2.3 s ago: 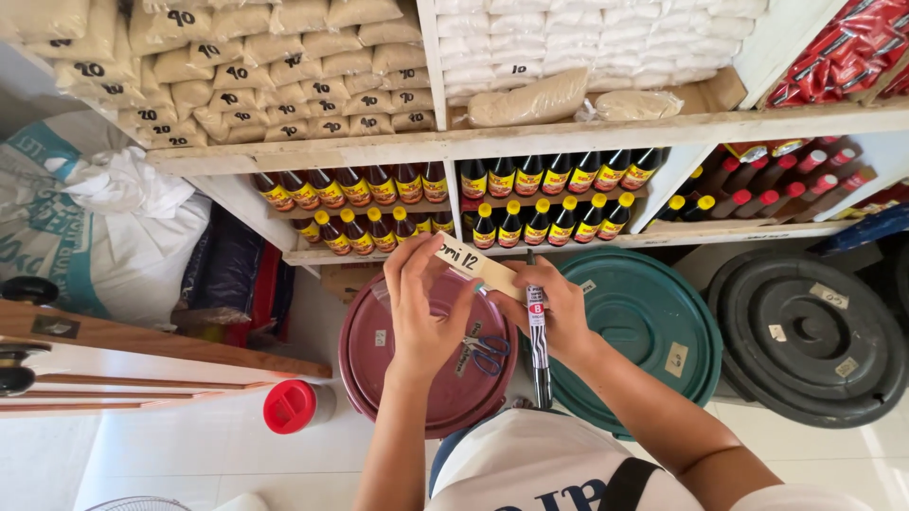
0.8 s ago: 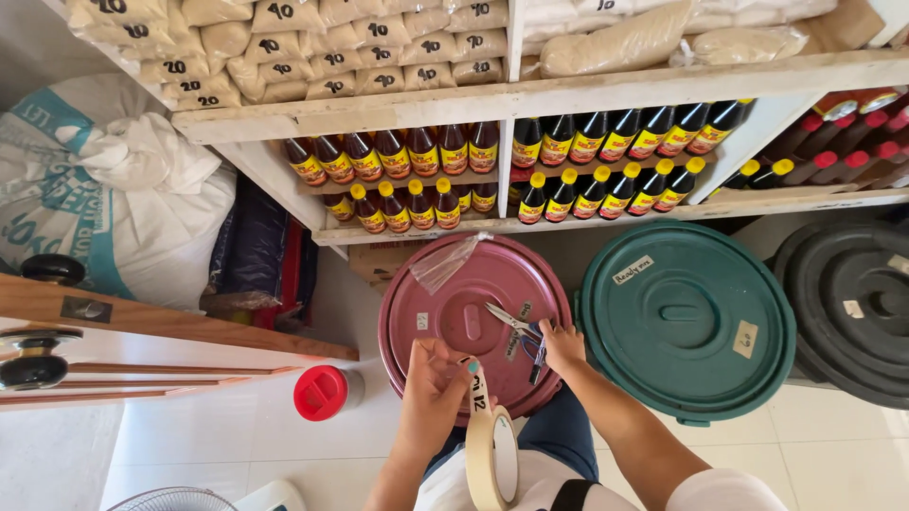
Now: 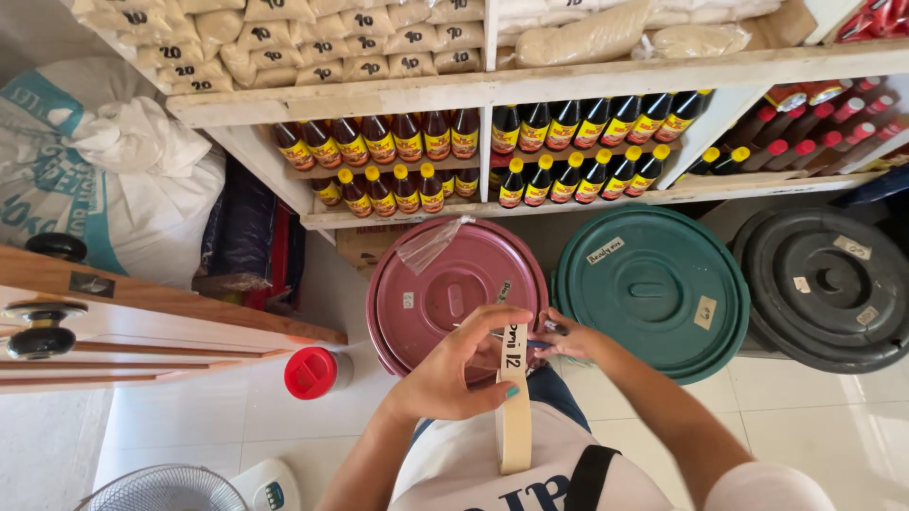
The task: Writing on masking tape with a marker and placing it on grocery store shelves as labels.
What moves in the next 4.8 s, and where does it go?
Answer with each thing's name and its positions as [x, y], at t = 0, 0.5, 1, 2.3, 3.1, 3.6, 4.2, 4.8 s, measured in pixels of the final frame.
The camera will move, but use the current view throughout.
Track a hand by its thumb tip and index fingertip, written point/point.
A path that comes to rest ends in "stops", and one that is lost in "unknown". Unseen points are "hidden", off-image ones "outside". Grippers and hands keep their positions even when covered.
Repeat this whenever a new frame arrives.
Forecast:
masking tape roll: [516, 426] [497, 438] [483, 449] [485, 442] [466, 422] [441, 427] [500, 330] [595, 318]
black marker: [551, 329] [647, 339] [682, 393] [662, 392] [586, 318] [508, 368] [539, 326] [651, 308]
blue-handled scissors: [537, 345] [597, 313] [583, 391] [560, 382] [553, 310] [488, 344] [528, 360] [655, 411]
masking tape label reading Homi 12: [513, 349] [499, 357] [484, 367] [486, 363] [463, 303] [428, 317] [496, 261] [600, 235]
left hand: [505, 394]/[526, 317] [494, 407]/[513, 324] [479, 418]/[501, 332] [482, 419]/[505, 330] [461, 407]/[469, 295] [428, 402]/[437, 314] [520, 336]/[503, 264] [608, 325]/[620, 253]
right hand: [534, 333]/[541, 320] [625, 362]/[609, 304] [686, 455]/[604, 365] [623, 407]/[600, 380] [578, 335]/[579, 317] [510, 357]/[504, 339] [512, 296]/[555, 275] [606, 249]/[664, 267]

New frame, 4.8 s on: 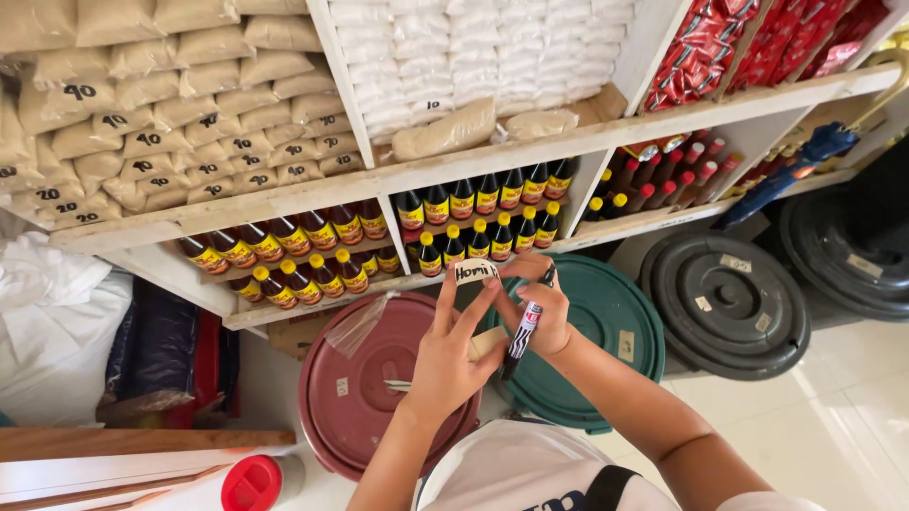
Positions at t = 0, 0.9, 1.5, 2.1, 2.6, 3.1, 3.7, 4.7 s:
masking tape roll: [487, 343] [530, 242] [547, 201] [553, 135] [548, 114] [531, 76] outside outside
black marker: [525, 326] [647, 222] [669, 191] [684, 108] [666, 89] [659, 50] outside outside
masking tape label reading Homi 12: [476, 271] [566, 173] [579, 117] [596, 31] outside outside outside outside
left hand: [503, 348]/[493, 284] [523, 207]/[467, 173] [545, 143]/[540, 136] [563, 58]/[556, 54] [563, 27]/[556, 23] outside outside outside
right hand: [486, 282]/[523, 289] [599, 172]/[645, 163] [620, 122]/[665, 111] [633, 36]/[685, 23] [632, 4]/outside outside outside outside

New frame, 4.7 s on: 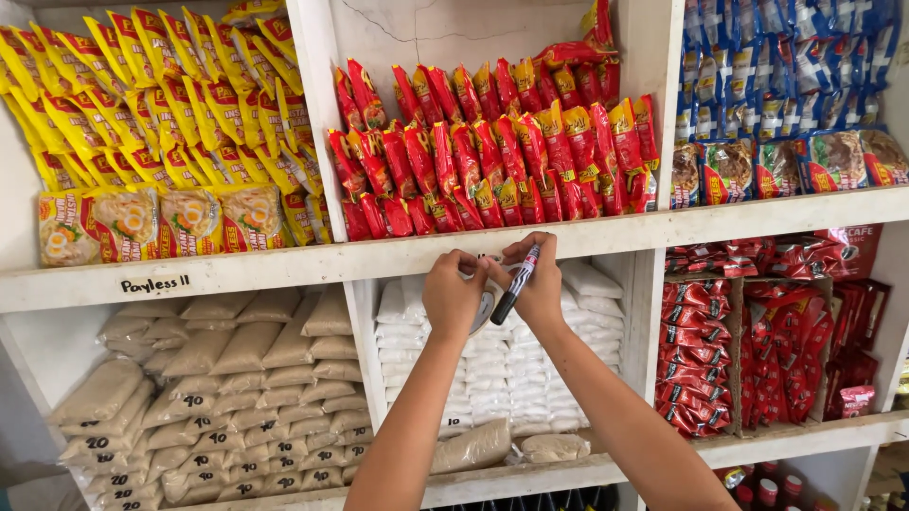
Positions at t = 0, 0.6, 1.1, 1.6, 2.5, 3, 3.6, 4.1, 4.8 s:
masking tape roll: [480, 307] [482, 309] [485, 310] [488, 303] hidden hidden hidden [468, 383] [453, 485]
black marker: [516, 284] [527, 282] [520, 284] [517, 286] [515, 288] [514, 297] [521, 293] [535, 302] [523, 489]
left hand: [486, 260]/[474, 267] [475, 258]/[470, 263] [473, 259]/[466, 262] [478, 259]/[469, 260] [477, 260]/[465, 265] [481, 311]/[491, 260] [477, 313]/[474, 256] [467, 333]/[423, 286] [424, 450]/[384, 419]
right hand: [483, 262]/[524, 246] [514, 251]/[536, 245] [509, 250]/[532, 246] [509, 252]/[531, 247] [509, 254]/[528, 251] [505, 260]/[530, 254] [519, 250]/[533, 247] [525, 260]/[540, 254] [485, 429]/[489, 430]

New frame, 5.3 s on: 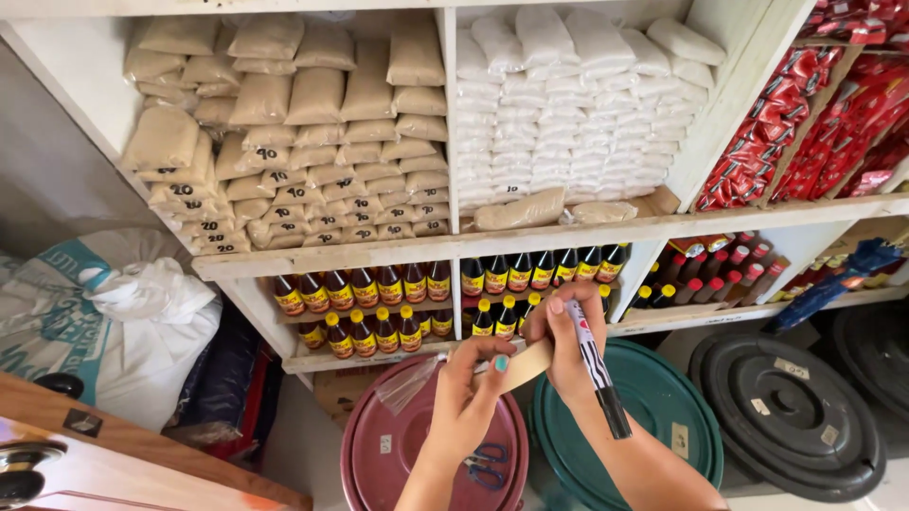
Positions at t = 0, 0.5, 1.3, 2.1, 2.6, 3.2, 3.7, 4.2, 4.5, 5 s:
masking tape roll: [520, 365] [475, 417] [462, 409] [461, 406] [452, 422] [444, 429] [431, 435] [434, 436] [443, 437] [441, 438]
black marker: [596, 368] [569, 423] [576, 432] [602, 394] [591, 375] [579, 413] [554, 402] [562, 406] [584, 423] [576, 421]
left hand: [503, 360]/[506, 349] [469, 430]/[466, 417] [455, 402]/[456, 408] [433, 381]/[453, 388] [483, 445]/[452, 400] [471, 448]/[450, 407] [459, 449]/[438, 415] [465, 458]/[439, 419] [475, 459]/[448, 423] [473, 462]/[447, 427]
right hand: [555, 304]/[558, 302] [531, 351]/[536, 352] [562, 395]/[559, 348] [520, 406]/[529, 384] [495, 395]/[518, 392] [501, 444]/[494, 420] [476, 433]/[480, 405] [481, 443]/[495, 408] [476, 436]/[499, 427] [470, 421]/[498, 431]

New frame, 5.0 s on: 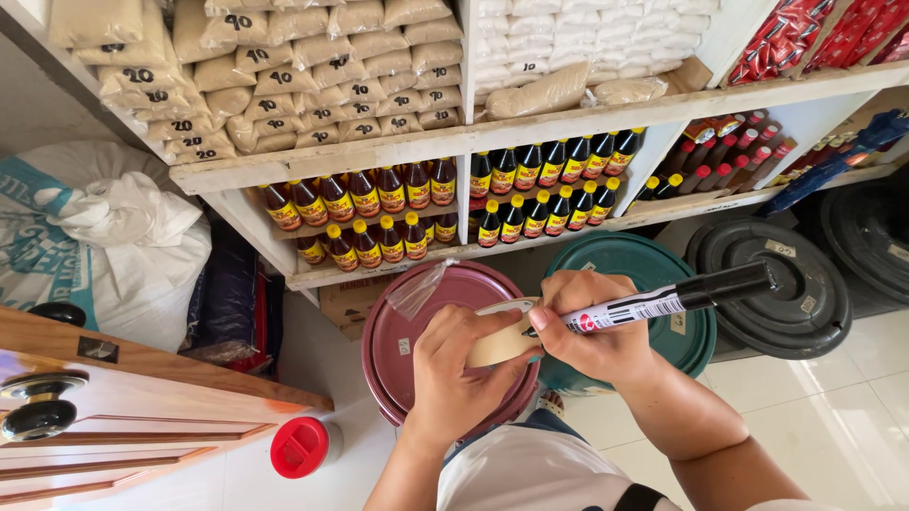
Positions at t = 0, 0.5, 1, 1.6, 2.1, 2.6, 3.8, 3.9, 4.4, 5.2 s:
masking tape roll: [503, 334] [502, 336] [524, 332] [537, 334] [526, 339] [527, 343] [521, 343] stops
black marker: [653, 304] [644, 303] [663, 295] [673, 297] [671, 309] [671, 312] [665, 329] [665, 329] [680, 315] [682, 324]
left hand: [537, 354]/[511, 321] [533, 351]/[506, 318] [551, 349]/[527, 315] [569, 349]/[540, 318] [557, 362]/[529, 328] [560, 364]/[531, 334] [551, 365]/[527, 334] stops
right hand: [533, 315]/[565, 322] [549, 332]/[558, 308] [575, 320]/[588, 294] [576, 311]/[598, 297] [562, 320]/[592, 323] [561, 319]/[595, 326] [548, 333]/[585, 340] [549, 333]/[586, 337] [562, 323]/[595, 327] [562, 323]/[592, 330]

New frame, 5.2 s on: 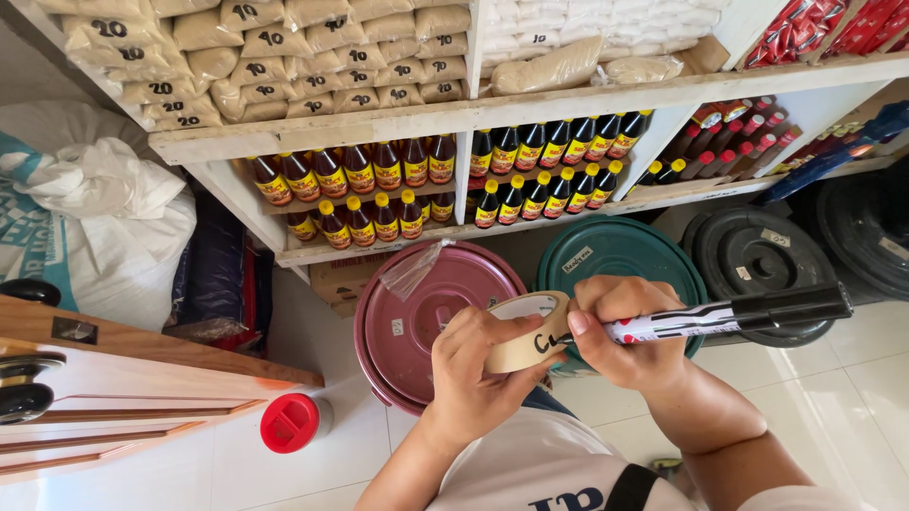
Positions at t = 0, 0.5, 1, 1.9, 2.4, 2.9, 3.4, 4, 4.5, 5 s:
masking tape roll: [527, 332] [526, 335] [525, 332] [523, 334] [521, 334] [519, 334] [525, 329] [524, 324] [511, 315] [509, 326]
black marker: [703, 319] [719, 332] [728, 302] [716, 321] [717, 315] [715, 318] [725, 305] [736, 352] [714, 348] [697, 350]
left hand: [559, 360]/[530, 322] [562, 370]/[528, 332] [557, 371]/[520, 329] [554, 369]/[517, 332] [552, 370]/[515, 334] [539, 368]/[509, 335] [522, 363]/[515, 322] [518, 352]/[507, 316] [539, 357]/[521, 315] [538, 365]/[522, 324]
right hand: [575, 313]/[606, 322] [577, 316]/[607, 325] [597, 315]/[624, 316] [574, 322]/[612, 332] [576, 310]/[603, 313] [573, 322]/[604, 328] [622, 311]/[633, 303] [586, 339]/[608, 332] [565, 319]/[595, 329] [552, 323]/[588, 333]

